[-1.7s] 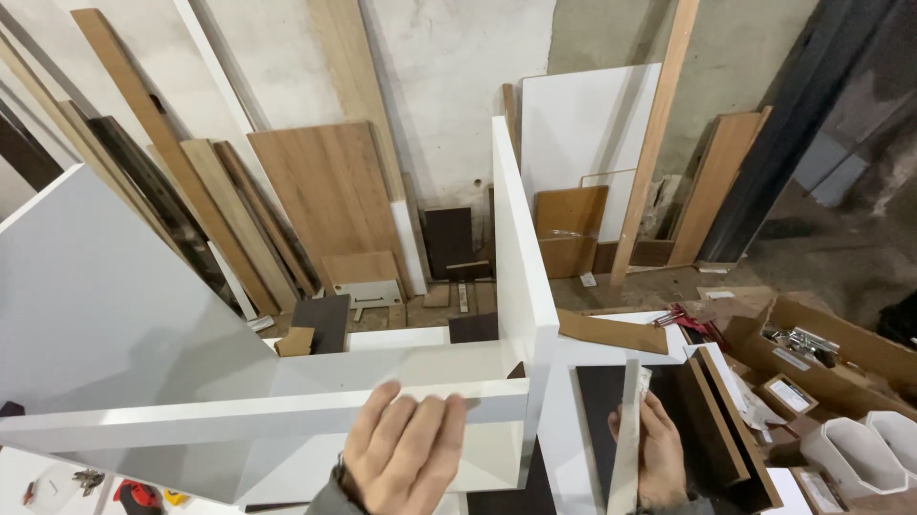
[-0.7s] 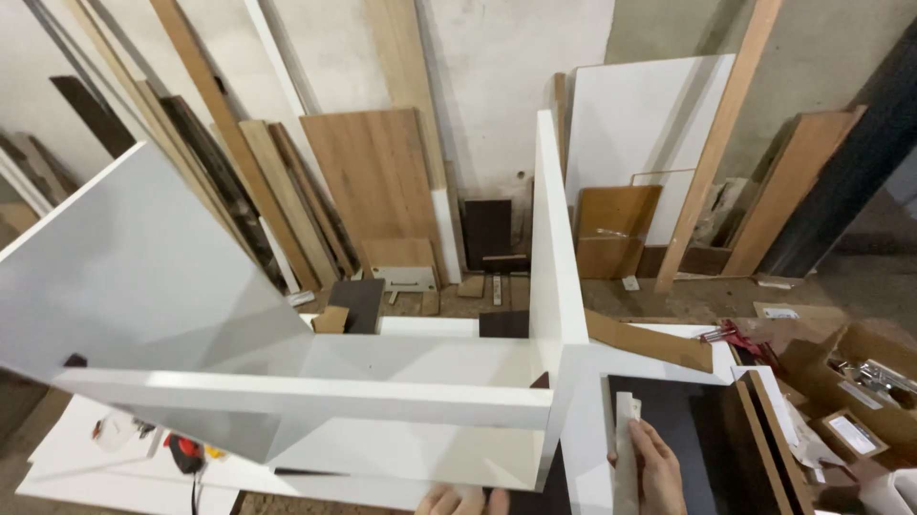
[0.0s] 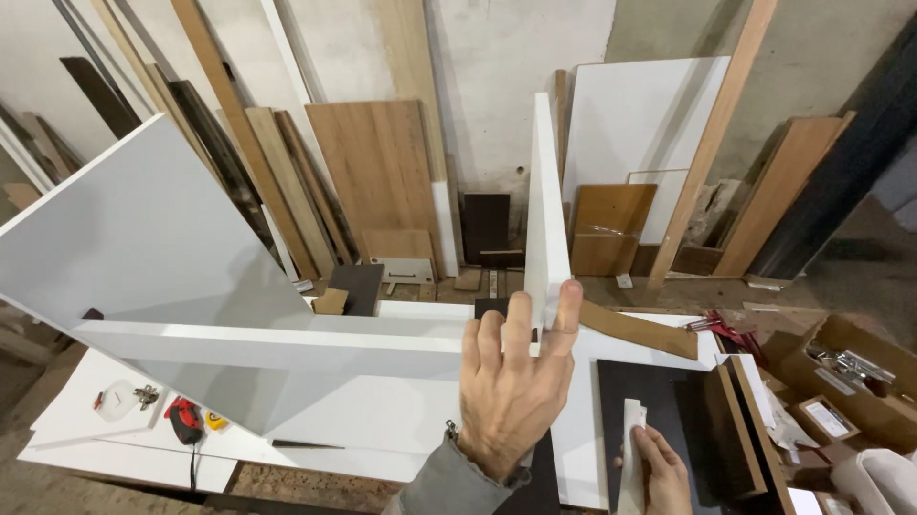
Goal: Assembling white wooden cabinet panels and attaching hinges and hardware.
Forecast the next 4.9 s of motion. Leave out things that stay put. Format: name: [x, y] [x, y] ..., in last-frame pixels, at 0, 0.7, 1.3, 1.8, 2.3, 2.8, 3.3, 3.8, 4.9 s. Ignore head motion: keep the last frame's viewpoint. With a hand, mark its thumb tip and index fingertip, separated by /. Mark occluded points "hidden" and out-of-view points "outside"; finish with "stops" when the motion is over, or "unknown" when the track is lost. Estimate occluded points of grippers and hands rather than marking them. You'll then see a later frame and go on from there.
narrow white strip: [632, 462] [582, 425] [552, 373] hidden hidden hidden hidden hidden hidden
left hand: [556, 334]/[570, 286] [388, 499]/[388, 473] outside outside outside outside outside outside outside
right hand: [638, 431]/[630, 430] [580, 378]/[578, 377] [485, 420]/[493, 416] outside/[345, 494] [331, 408]/[316, 362] [186, 387]/[199, 375] [209, 395]/[225, 383] [171, 393]/[187, 374] outside

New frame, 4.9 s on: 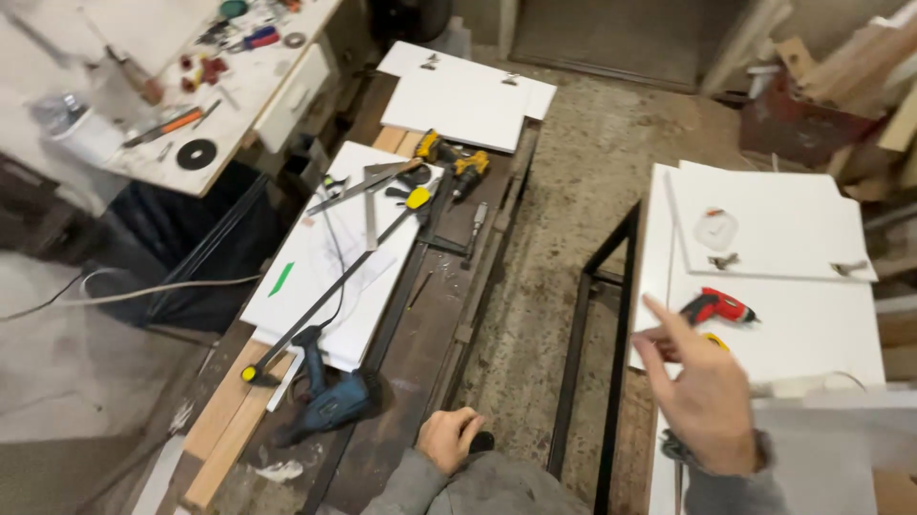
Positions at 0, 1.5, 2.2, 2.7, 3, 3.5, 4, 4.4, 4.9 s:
left hand: [479, 423]/[480, 417] [468, 407]/[497, 415] [500, 350]/[520, 358] [504, 350]/[525, 366] [568, 349]/[564, 300] [616, 363]/[565, 310] [571, 488]/[573, 420] [591, 445]/[595, 363] [613, 338]/[601, 258]
right hand: [640, 347]/[653, 302] [533, 456]/[548, 463] [571, 418]/[579, 394] [569, 408]/[575, 386] [588, 342]/[549, 330] [618, 319]/[524, 292] [560, 393]/[565, 392] [596, 340]/[538, 316] [678, 269]/[573, 236]

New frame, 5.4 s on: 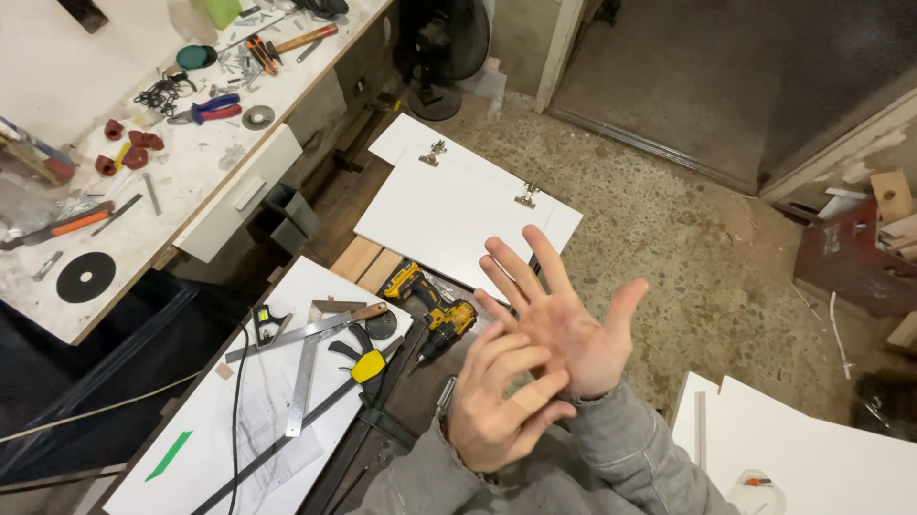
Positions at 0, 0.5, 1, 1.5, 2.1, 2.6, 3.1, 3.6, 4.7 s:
small clear plastic container: [755, 496] [755, 496] [755, 496] [755, 496] [755, 496] [723, 241] [697, 287] [686, 293] [686, 293]
orange and black screwdriver bit: [757, 482] [757, 482] [757, 482] [757, 482] [757, 482] [757, 482] [757, 482] [686, 197] [673, 270]
thin metal drill bit: hidden hidden hidden hidden hidden hidden [658, 268] [653, 278] [639, 326]
left hand: [572, 417]/[562, 373] [550, 413]/[541, 402] [558, 428]/[550, 383] [542, 435]/[531, 366] [569, 350]/[582, 303] [572, 284]/[602, 255] [575, 249]/[583, 243] [605, 264]/[603, 259] [631, 299]/[627, 294]
right hand: [653, 283]/[525, 231] [580, 291]/[517, 308] [570, 304]/[521, 324] [593, 325]/[552, 331] [615, 352]/[677, 343] [617, 347]/[671, 349] [629, 356]/[678, 372] [627, 297]/[632, 306] [624, 328]/[622, 334]

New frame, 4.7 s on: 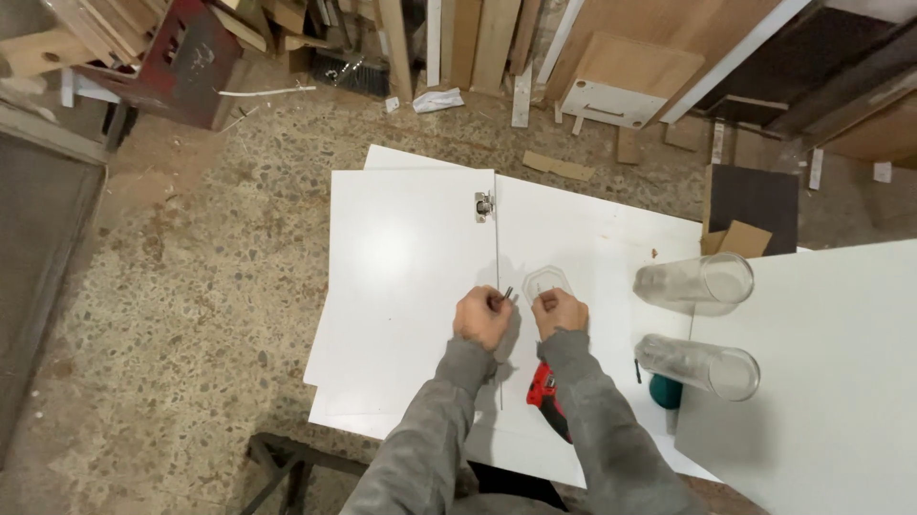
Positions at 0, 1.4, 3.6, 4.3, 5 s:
white cabinet door with two hinges: [413, 279] [378, 333] hidden outside outside
orange and black screwdriver bit: [504, 298] outside stops
left hand: [508, 301]/[498, 300] [332, 358]/[324, 374] outside outside outside
right hand: [534, 299]/[540, 298] [458, 313]/[500, 314] outside outside outside

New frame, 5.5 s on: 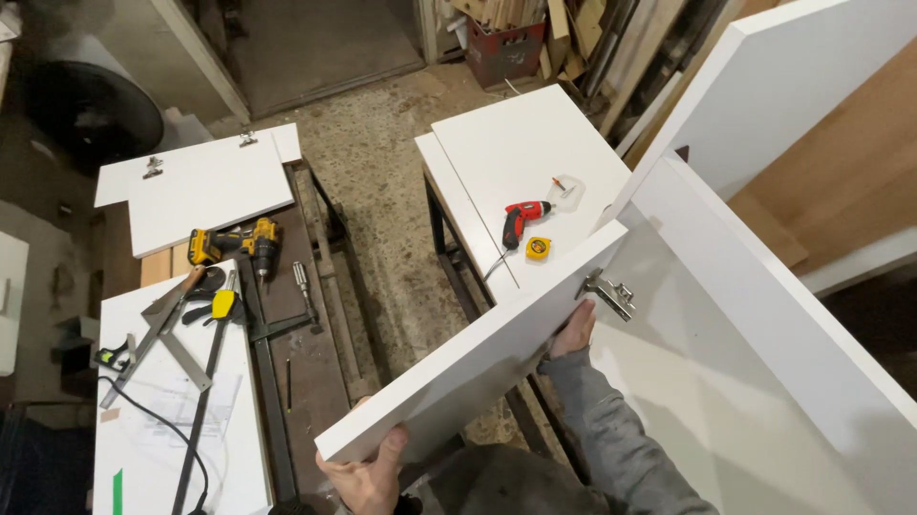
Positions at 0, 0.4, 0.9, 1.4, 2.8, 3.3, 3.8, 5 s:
white cabinet door with two hinges: [473, 365] [475, 372] [448, 378] [430, 383] [473, 352] [470, 304] [467, 273] [466, 257]
left hand: [398, 421]/[380, 406] [388, 420]/[375, 409] [380, 411]/[367, 398] [384, 414]/[368, 396] [373, 391]/[362, 383] unknown
right hand: [592, 303]/[555, 294] [598, 320]/[564, 333] [522, 343]/[553, 259] [499, 355]/[528, 278] [606, 359]/[607, 340] [617, 405]/[656, 385] [640, 405]/[680, 378] [552, 304]/[577, 279]

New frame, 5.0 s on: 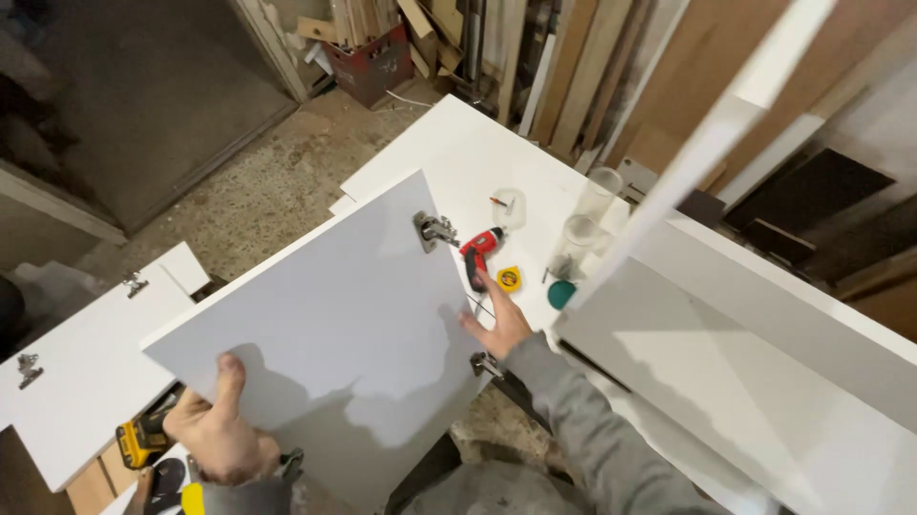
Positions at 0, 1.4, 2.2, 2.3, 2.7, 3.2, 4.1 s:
white cabinet door with two hinges: [337, 336] [369, 180] [306, 118] stops
dark brown support board: [503, 166] [503, 166] [503, 166] [503, 166] [503, 166] [503, 166] [595, 205]
left hand: [230, 350]/[233, 346] [369, 180]/[360, 175] [386, 206]/[396, 155] [392, 224]/[403, 164] [405, 248]/[409, 221] [469, 383]/[480, 353] [489, 400]/[498, 362]
right hand: [464, 314]/[477, 276] [428, 238]/[460, 264] [445, 389]/[469, 400] [460, 389]/[482, 399] [528, 402]/[525, 409] [555, 415]/[545, 416] [581, 409]/[566, 408]

